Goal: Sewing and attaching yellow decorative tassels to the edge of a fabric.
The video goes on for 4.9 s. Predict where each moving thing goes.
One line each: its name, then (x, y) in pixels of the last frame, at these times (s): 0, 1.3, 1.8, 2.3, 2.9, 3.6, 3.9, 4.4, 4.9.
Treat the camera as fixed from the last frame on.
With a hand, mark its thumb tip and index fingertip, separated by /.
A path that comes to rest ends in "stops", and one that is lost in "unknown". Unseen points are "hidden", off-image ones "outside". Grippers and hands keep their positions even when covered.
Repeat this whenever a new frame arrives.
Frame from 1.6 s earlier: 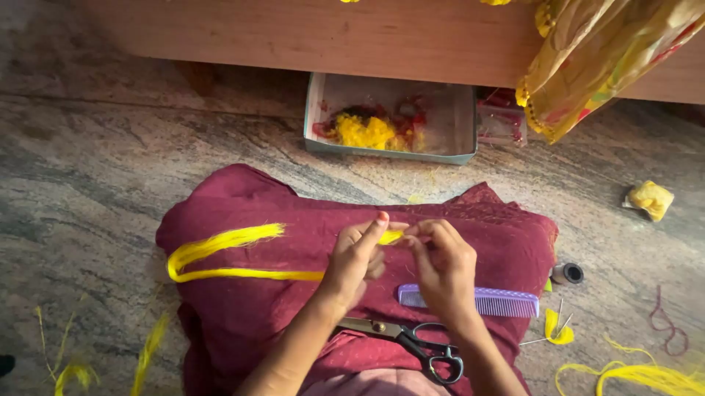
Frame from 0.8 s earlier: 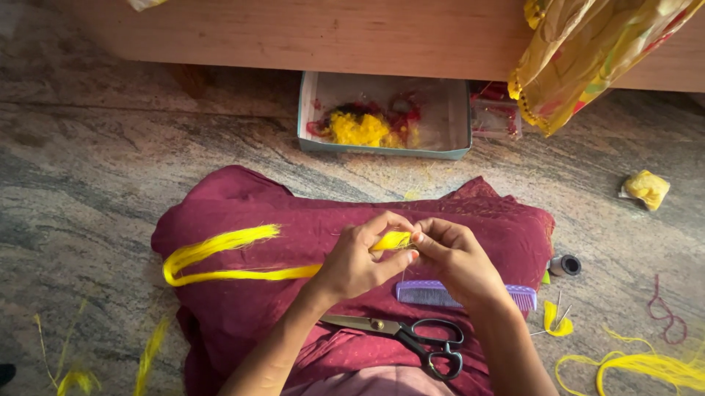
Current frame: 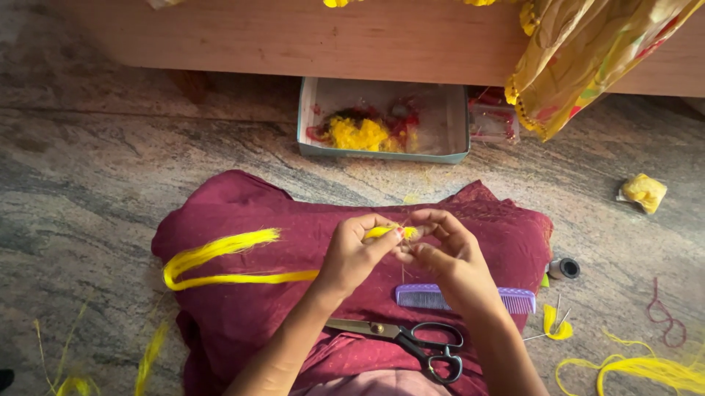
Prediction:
yellow thread bundle: (237, 278) (237, 278) (243, 277) (243, 275) (239, 278) (234, 278) (238, 281) (248, 276) (417, 177)
sewing needle: (403, 264) (410, 263) (420, 232) (420, 239) (404, 233) (398, 227) (393, 228) (397, 221) (466, 129)
left hand: (398, 231)/(402, 235) (409, 246)/(409, 233) (413, 224)/(415, 222) (415, 239)/(411, 232) (389, 226)/(393, 230) (363, 224)/(367, 217) (358, 216)/(372, 218) (379, 232)/(376, 229) (354, 233)/(362, 232)
right hand: (417, 245)/(414, 216) (425, 237)/(423, 234) (424, 244)/(415, 240) (424, 244)/(422, 237) (415, 244)/(415, 231) (408, 236)/(406, 227) (401, 238)/(403, 231) (408, 229)/(407, 219) (490, 131)/(487, 135)

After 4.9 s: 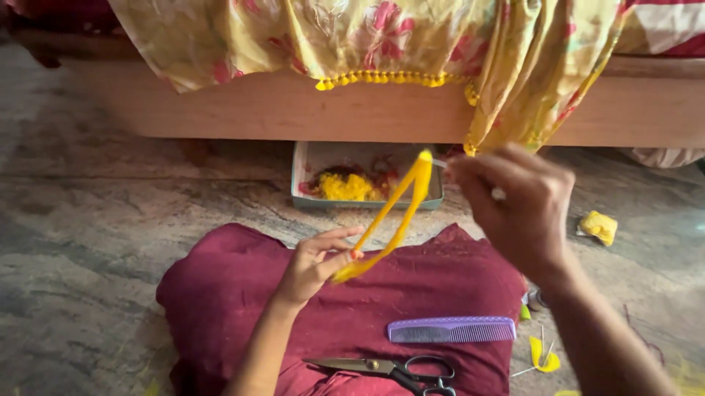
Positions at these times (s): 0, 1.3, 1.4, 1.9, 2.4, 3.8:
yellow thread bundle: (403, 204) (441, 210) (445, 216) (543, 208) (514, 242) (455, 270)
sewing needle: (439, 163) (458, 173) (489, 160) (635, 102) hidden (392, 274)
purple comb: (452, 330) (452, 330) (452, 330) (430, 326) (434, 331) (546, 249)
left hand: (351, 256)/(358, 255) (454, 180)/(472, 168) (474, 185)/(490, 174) (614, 130)/(627, 129) (468, 248)/(475, 254) (388, 279)/(390, 272)
right hand: (458, 164)/(456, 167) (467, 170)/(472, 162) (479, 171)/(482, 161) (450, 339)/(449, 308) (469, 344)/(471, 323) (537, 278)/(546, 275)

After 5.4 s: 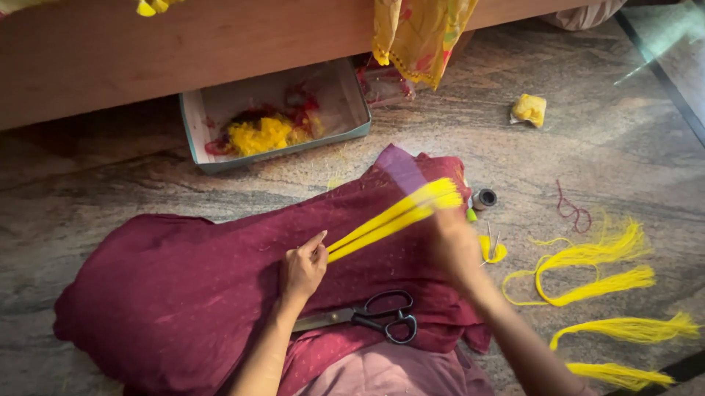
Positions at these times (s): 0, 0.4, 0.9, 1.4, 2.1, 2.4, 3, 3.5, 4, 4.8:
yellow thread bundle: (391, 220) (389, 223) (392, 220) (389, 219) (383, 235) (346, 236) (253, 139) (245, 151) (245, 162) (236, 142)
sewing needle: hidden (329, 241) (332, 242) (331, 242) (318, 245) hidden hidden hidden (224, 109) (209, 73)
purple comb: (410, 178) (418, 209) (432, 210) (432, 213) (404, 291) (334, 280) stops
left hand: (321, 245)/(325, 232) (326, 248)/(329, 235) (327, 249)/(330, 237) (327, 250)/(330, 237) (315, 250)/(315, 244) (310, 234)/(314, 226) (187, 49)/(202, 50) (208, 65)/(216, 68) (184, 43)/(190, 40) (190, 54)/(189, 53)
right hand: (441, 227)/(437, 208) (456, 239)/(445, 215) (470, 239)/(462, 225) (462, 243)/(459, 228) (441, 286)/(437, 278) (344, 229)/(344, 217) (242, 86)/(240, 64) (242, 73)/(241, 71) (235, 105)/(227, 99) (217, 85)/(218, 81)

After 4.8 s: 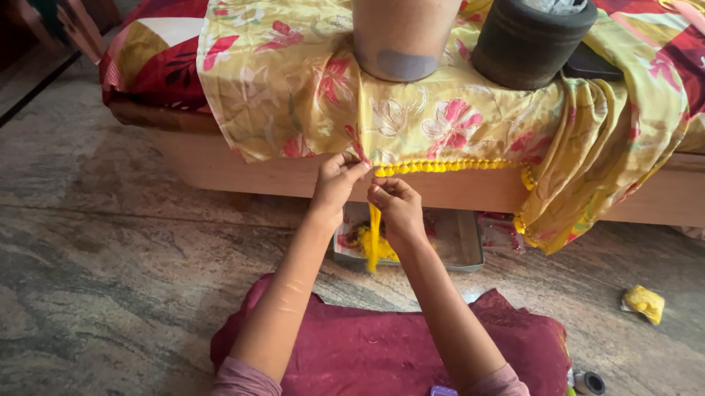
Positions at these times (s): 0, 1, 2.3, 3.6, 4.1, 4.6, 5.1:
yellow thread bundle: (374, 233) (380, 230) (390, 226) (430, 90) (441, 77) (374, 183) (384, 252)
sewing needle: (371, 176) (374, 153) (387, 151) hidden hidden hidden hidden
left hand: (366, 163)/(366, 162) (369, 160)/(368, 157) (383, 163)/(395, 165) (377, 162)/(399, 163) (381, 169)/(395, 169) (374, 167)/(368, 147) (392, 180)/(382, 182)
right hand: (375, 186)/(376, 183) (390, 189)/(400, 178) (397, 135)/(397, 132) unknown

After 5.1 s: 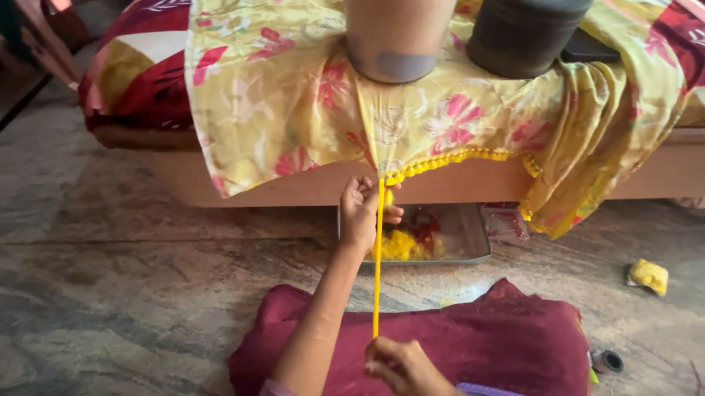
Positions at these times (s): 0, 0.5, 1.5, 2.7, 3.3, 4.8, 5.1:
yellow thread bundle: (378, 253) (375, 242) (375, 220) (360, 223) stops
purple comb: (487, 390) (487, 390) (487, 390) (437, 194) (441, 231) (372, 369) (372, 369)
left hand: (380, 181)/(371, 184) (371, 180)/(363, 187) (374, 177)/(382, 179) (364, 172)/(373, 173) (362, 175)/(369, 179) (365, 183)/(365, 178) (367, 173)/(374, 179)
right hand: (367, 367)/(371, 364) (386, 175)/(375, 178) (389, 209)/(383, 203) (411, 199)/(392, 188) (413, 203)/(405, 203) (366, 175)/(357, 179) (367, 188)/(356, 192)

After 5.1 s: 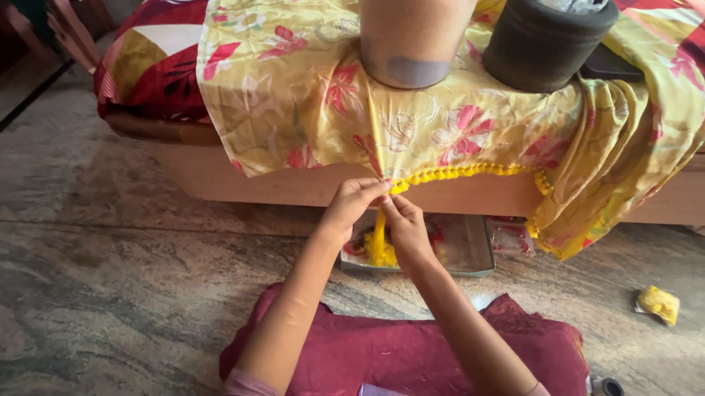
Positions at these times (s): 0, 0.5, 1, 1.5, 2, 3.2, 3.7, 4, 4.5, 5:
yellow thread bundle: (379, 231) (384, 218) (379, 228) (381, 224) (384, 223) (377, 225) (383, 223) (383, 219) (376, 224) (378, 224)
purple comb: (382, 390) outside (467, 215) (469, 207) (481, 231) (407, 379) stops
left hand: (385, 183)/(392, 189) (387, 178)/(397, 181) (384, 177)/(393, 181) (383, 175)/(392, 177) (391, 178)/(398, 184) (386, 190)/(393, 188) (377, 177)/(382, 180) (363, 169)/(368, 171) (385, 181)/(384, 182) (384, 180)/(379, 181)
right hand: (384, 198)/(372, 202) outside/(398, 391) (436, 221)/(421, 206) (447, 211)/(424, 192) (441, 200)/(425, 198) (390, 172)/(381, 176) (389, 189)/(378, 195) (389, 188)/(378, 192) (386, 190)/(375, 186) (386, 182)/(375, 182)

